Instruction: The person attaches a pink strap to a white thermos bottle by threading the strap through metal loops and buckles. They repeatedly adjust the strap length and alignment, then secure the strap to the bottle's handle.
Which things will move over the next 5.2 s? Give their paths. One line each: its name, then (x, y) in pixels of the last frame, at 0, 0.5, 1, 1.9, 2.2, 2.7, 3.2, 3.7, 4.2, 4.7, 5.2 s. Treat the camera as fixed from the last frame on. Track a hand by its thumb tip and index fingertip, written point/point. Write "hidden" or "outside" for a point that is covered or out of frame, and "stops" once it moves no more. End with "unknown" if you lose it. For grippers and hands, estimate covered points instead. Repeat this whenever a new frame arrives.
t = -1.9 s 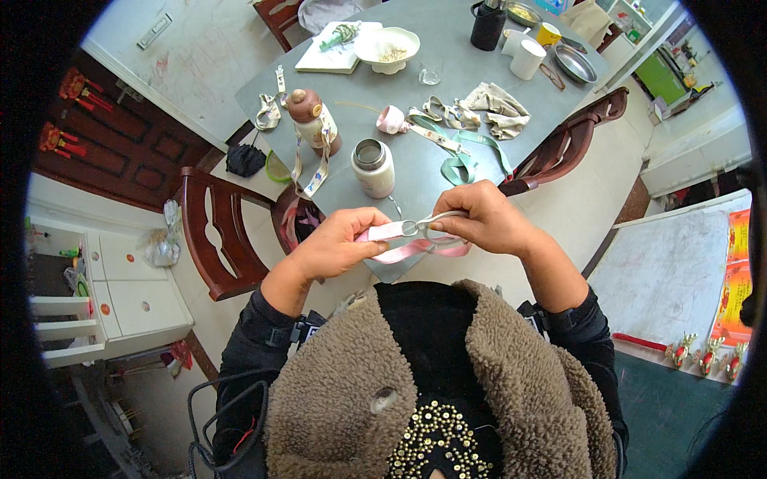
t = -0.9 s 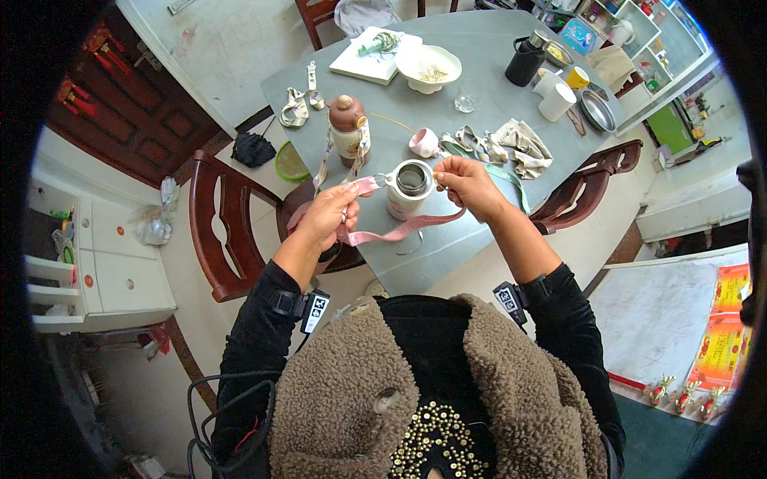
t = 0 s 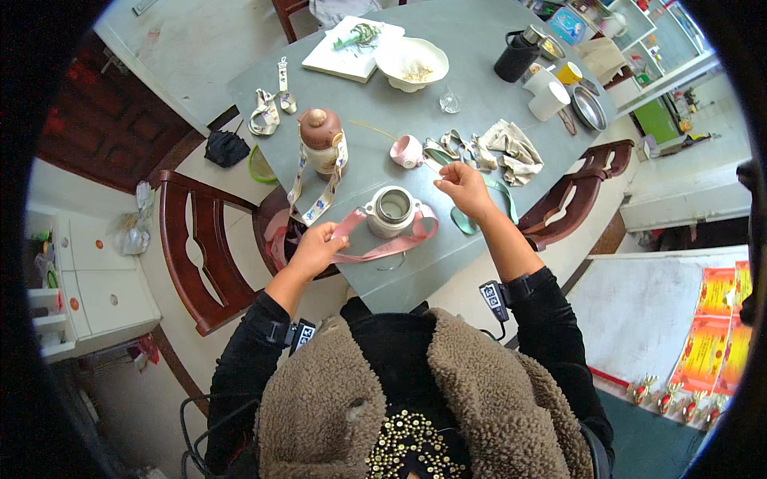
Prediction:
pink bottle lid with straw: (406, 151) (402, 154) (482, 161) (392, 206) (386, 208) (387, 205) (381, 206) (379, 210) (392, 202) (383, 210) (394, 204)
left hand: (345, 239)/(347, 233) (323, 269)/(312, 258) (352, 253)/(333, 228) (410, 236)/(393, 186) (410, 234)/(395, 186) stops
right hand: (433, 182)/(440, 175) (406, 173)/(407, 137) (484, 175)/(484, 133) (421, 223)/(404, 180) (419, 218)/(397, 184) (398, 216)/(411, 180) (393, 215)/(392, 158) (406, 219)/(383, 171) (407, 216)/(406, 163) (401, 217)/(386, 158) (404, 213)/(398, 154)

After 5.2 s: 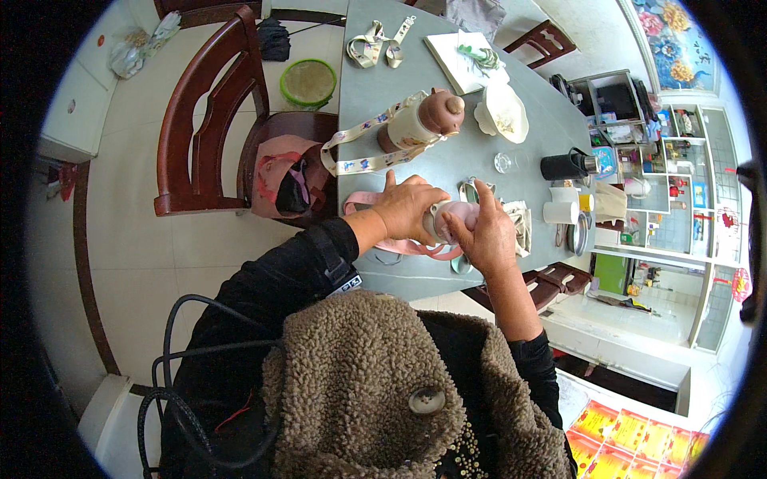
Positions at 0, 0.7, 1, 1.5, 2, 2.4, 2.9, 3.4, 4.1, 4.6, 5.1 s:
pink strap with white ring: (398, 247) (398, 247) (390, 249) (394, 248) (394, 251) (364, 211) (402, 249) (409, 260) (385, 276) (375, 257) (389, 257)
pink bottle lid with straw: (458, 219) (459, 228) (457, 229) (464, 224) (467, 221) (470, 220) (462, 212) (469, 200) stops
left hand: (430, 245)/(445, 201) (430, 249)/(446, 211) (424, 256)/(446, 214) (432, 251)/(446, 206) (432, 251)/(444, 204) (432, 245)/(440, 197) (419, 233)/(441, 191) (407, 214)/(435, 177) (351, 210)/(360, 225) (369, 263)/(384, 254) (381, 238)/(378, 251)
right hand: (448, 229)/(476, 181) (448, 257)/(464, 203) (441, 252)/(463, 215) (447, 244)/(466, 212) (443, 236)/(469, 212) (442, 228)/(470, 212) (451, 247)/(460, 210) (446, 254)/(440, 251) (452, 268)/(445, 245) (394, 266)/(393, 253) (403, 245)/(391, 248)

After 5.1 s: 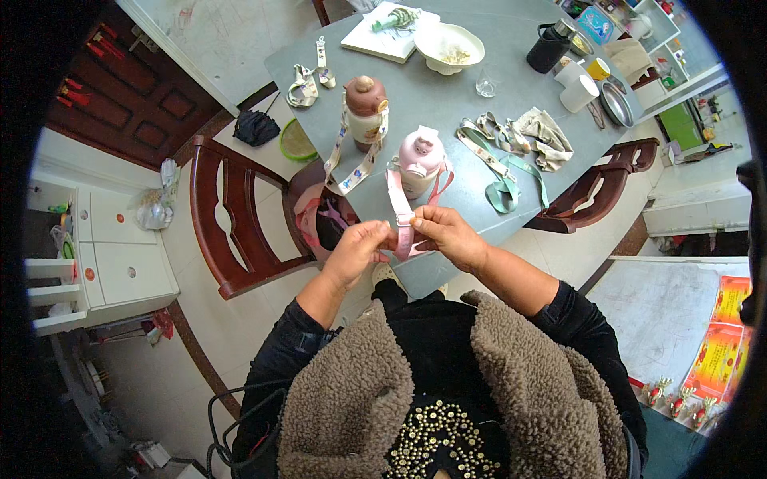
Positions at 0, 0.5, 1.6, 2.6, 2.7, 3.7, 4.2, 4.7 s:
pink strap with white ring: (404, 237) (414, 222) (416, 215) (415, 206) (414, 205) (444, 225) (479, 184) (550, 148)
left hand: (388, 225)/(397, 238) (406, 208)/(407, 215) (401, 203)/(407, 205) (372, 175)/(377, 175) (367, 172)/(373, 169) (391, 201)/(423, 197) (376, 180)/(393, 158) (443, 200)/(443, 172)
right hand: (412, 220)/(406, 229) (406, 236)/(417, 220) (413, 232)/(426, 223) (430, 228)/(441, 223) (437, 229)/(446, 223) (469, 261)/(479, 242) (514, 232)/(532, 212) (583, 186)/(593, 150)

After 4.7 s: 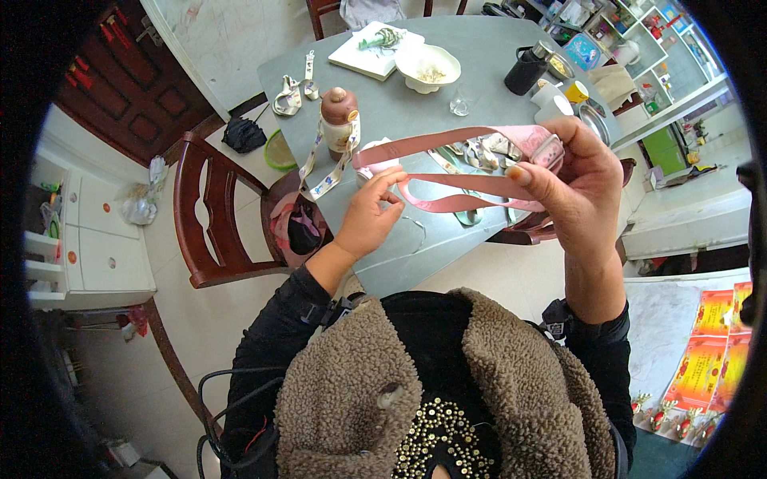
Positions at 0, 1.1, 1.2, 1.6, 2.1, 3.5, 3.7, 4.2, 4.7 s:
pink strap with white ring: (479, 138) (378, 114) (359, 116) (345, 102) (306, 160) (304, 212) (318, 222) (310, 240) (316, 252)
left hand: (403, 206)/(404, 179) (345, 59)/(332, 86) (324, 67)/(301, 91) (287, 80)/(263, 99) (213, 171)/(194, 185) (230, 242)/(208, 229) (253, 264)/(229, 250) (245, 270)/(231, 255) (278, 264)/(270, 244)
right hand: (513, 170)/(525, 139) (411, 176)/(410, 156) (417, 164)/(421, 153) (418, 152)/(418, 148) (394, 187)/(400, 178) (404, 179)/(408, 171) (402, 189)/(410, 178) (410, 182)/(414, 166) (363, 260)/(356, 244)

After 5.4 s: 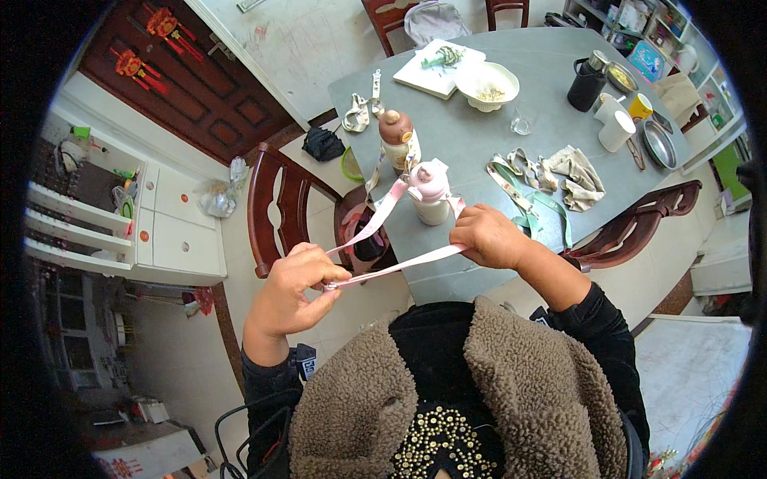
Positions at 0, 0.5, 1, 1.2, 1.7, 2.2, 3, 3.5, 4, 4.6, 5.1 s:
pink strap with white ring: (389, 268) (388, 259) (354, 203) (367, 191) (362, 151) (384, 128) (404, 87) (401, 83) (422, 110) (407, 80) (410, 88)
left hand: (333, 290)/(344, 278) (319, 299)/(330, 291) (292, 224)/(283, 215) (305, 210)/(295, 196) (294, 141)/(298, 125) (334, 133)/(349, 102) (358, 52)/(350, 55) (392, 71)/(405, 80) (399, 120)/(413, 123) (353, 69)/(371, 65) (378, 82)/(396, 63)
right hand: (461, 250)/(462, 244) (461, 223)/(461, 214) (457, 202)/(466, 192) (462, 198)/(468, 191) (423, 207)/(423, 172) (441, 188)/(442, 179) (466, 151)/(469, 122) (423, 115)/(421, 86) (450, 75)/(441, 106) (483, 118)/(473, 117) (466, 161)/(454, 162)

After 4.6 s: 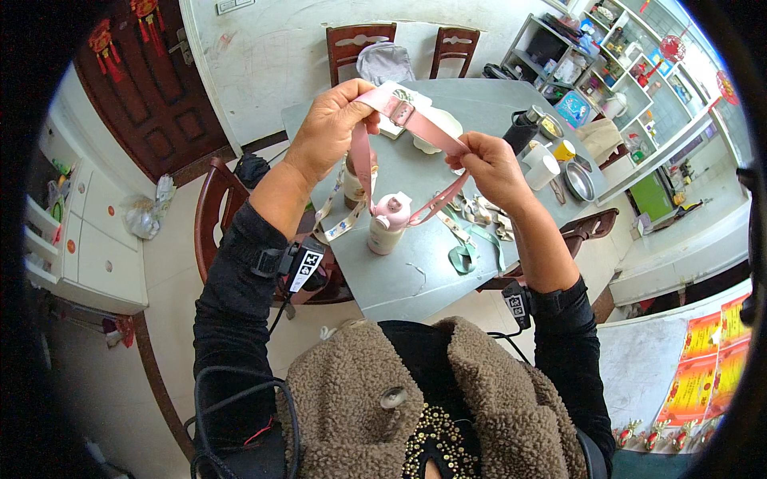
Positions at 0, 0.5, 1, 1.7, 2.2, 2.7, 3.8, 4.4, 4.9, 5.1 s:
pink strap with white ring: (410, 117) (427, 125) (396, 134) (374, 145) (343, 165) (328, 171) (332, 176) (343, 182) (341, 167) (348, 170)
left hand: (375, 98)/(389, 98) (406, 115)/(421, 103) (379, 105)/(399, 96) (358, 114)/(375, 103) (296, 117)/(312, 108) (256, 125)/(267, 114) (263, 126)/(276, 112) (289, 120)/(303, 115) (277, 105)/(295, 97) (289, 97)/(309, 92)
right hand: (461, 158)/(451, 156) (458, 189)/(449, 189) (425, 224)/(421, 216) (421, 223)/(415, 216) (414, 224)/(409, 223) (411, 222)/(405, 221) (408, 224)/(407, 218) stops

